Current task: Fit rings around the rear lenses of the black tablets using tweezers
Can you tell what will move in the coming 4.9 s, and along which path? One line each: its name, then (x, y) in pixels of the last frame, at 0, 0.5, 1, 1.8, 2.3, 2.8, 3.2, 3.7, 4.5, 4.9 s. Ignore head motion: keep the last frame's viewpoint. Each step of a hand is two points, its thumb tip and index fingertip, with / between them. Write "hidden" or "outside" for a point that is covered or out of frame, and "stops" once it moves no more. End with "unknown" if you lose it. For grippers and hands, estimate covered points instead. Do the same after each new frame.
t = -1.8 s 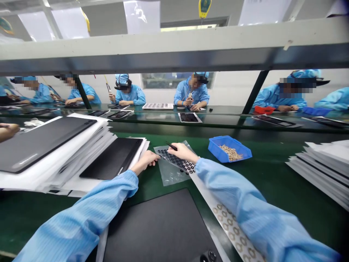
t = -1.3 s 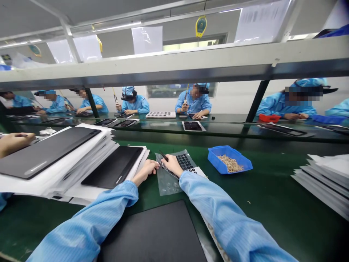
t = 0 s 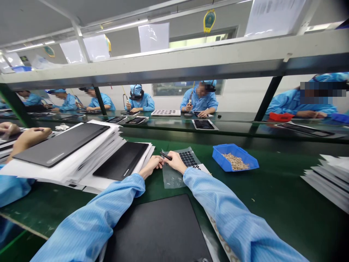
black tweezers: (166, 156) (172, 153) (176, 156) (213, 245) (239, 237) (224, 233) stops
black tablet on white foam sheet: (158, 239) (158, 239) (158, 239) (153, 247) (158, 226) (159, 226) stops
left hand: (166, 158)/(165, 159) (164, 159)/(162, 160) (165, 160)/(162, 161) (188, 220)/(180, 226) (193, 259)/(200, 260) outside (193, 261)/outside outside stops
right hand: (163, 158)/(164, 156) (166, 155)/(166, 154) (174, 166)/(177, 166) (210, 259)/outside (220, 236)/(220, 257) (208, 237)/(209, 237) (209, 241)/(210, 240) stops

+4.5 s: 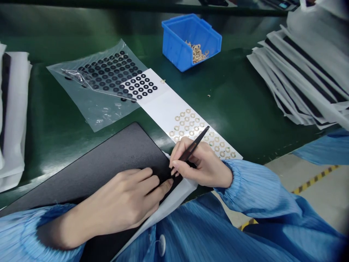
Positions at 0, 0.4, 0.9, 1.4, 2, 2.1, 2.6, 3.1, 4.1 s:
black tweezers: (191, 149) (191, 150) (190, 149) (191, 151) (192, 150) (195, 147) (96, 70) (90, 53) (169, 155)
black tablet on white foam sheet: (98, 189) (98, 189) (98, 192) (97, 193) (95, 197) (95, 199) (99, 214) (98, 225) (122, 200)
left hand: (162, 196)/(172, 182) (161, 195)/(172, 182) (162, 197)/(172, 182) (161, 196)/(170, 184) (160, 201)/(168, 189) (160, 201)/(168, 189) (161, 204)/(162, 194) (131, 157)/(135, 156) (69, 164)/(67, 186)
right hand: (173, 163)/(176, 166) (172, 164)/(174, 167) (170, 167)/(173, 167) (170, 169)/(173, 169) (173, 167)/(176, 167) (178, 164)/(180, 165) (84, 92)/(93, 91) (76, 79)/(96, 87) (163, 164)/(167, 157)

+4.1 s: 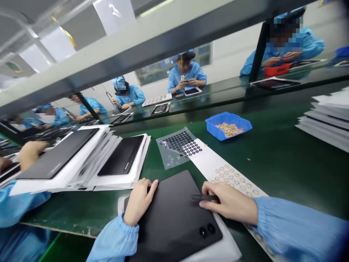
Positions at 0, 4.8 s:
black tablet on white foam sheet: (172, 217) (87, 130)
left hand: (157, 181)/(152, 193) (247, 210)/(230, 186)

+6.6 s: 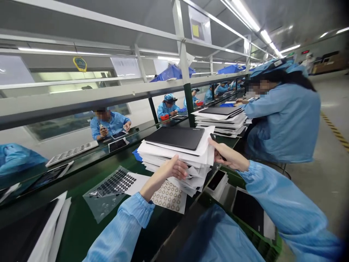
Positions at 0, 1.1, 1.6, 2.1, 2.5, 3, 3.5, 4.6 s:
black tweezers: (218, 149) (201, 151) (199, 189) (154, 174) (153, 178) (151, 180) (154, 189) (163, 193)
black tablet on white foam sheet: (176, 138) (171, 142) (147, 195) outside outside outside stops
stack of tablets and foam sheets: (176, 159) (187, 154) stops
left hand: (180, 152)/(187, 169) (166, 140)/(169, 140) unknown
right hand: (206, 138)/(214, 152) (185, 157)/(196, 171) (183, 197)/(193, 216) (146, 174)/(151, 181) (145, 180)/(150, 183) (143, 185)/(149, 187) (150, 188)/(154, 195) (159, 195)/(160, 201)

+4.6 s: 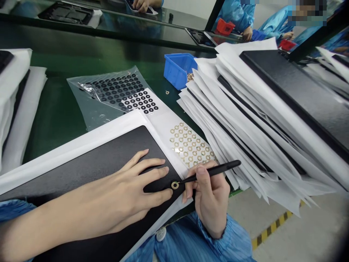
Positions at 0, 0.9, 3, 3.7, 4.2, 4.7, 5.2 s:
black tweezers: (210, 172) (224, 183) hidden (147, 66) (117, 90) (101, 86) (85, 83)
blue bin of gold rings: (180, 71) (180, 71) hidden (160, 81) (165, 75) stops
small gold ring: (175, 186) (175, 184) hidden hidden hidden (174, 178) (174, 178)
left hand: (148, 199)/(175, 197) (153, 202)/(177, 192) (158, 203)/(159, 191) (161, 207)/(158, 192) (139, 152)/(139, 146) (80, 98)/(76, 96) (73, 87)/(72, 89)
right hand: (200, 168)/(197, 176) (205, 177)/(201, 181) unknown

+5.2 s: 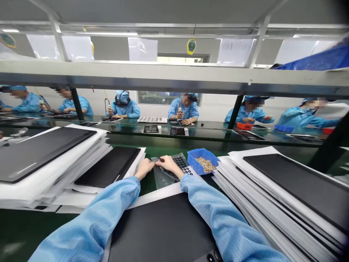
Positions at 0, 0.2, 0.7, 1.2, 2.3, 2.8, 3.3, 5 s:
black tweezers: (161, 160) (162, 159) (177, 148) hidden (157, 162) (159, 163) (162, 159) (155, 164)
clear plastic sheet of black lens covers: (170, 169) (170, 169) (162, 166) (162, 165) (169, 164) stops
left hand: (156, 161)/(154, 162) (156, 160)/(154, 161) (149, 152)/(149, 153) (149, 158)/(150, 159) (152, 167)/(152, 168) (152, 170)/(150, 171) (152, 172)/(150, 173) unknown
right hand: (156, 161)/(157, 160) (157, 161)/(158, 161) (173, 154)/(174, 154) (170, 161)/(171, 160) (154, 168)/(155, 166) (156, 167)/(157, 165) (160, 163)/(162, 161) (152, 170)/(153, 170)

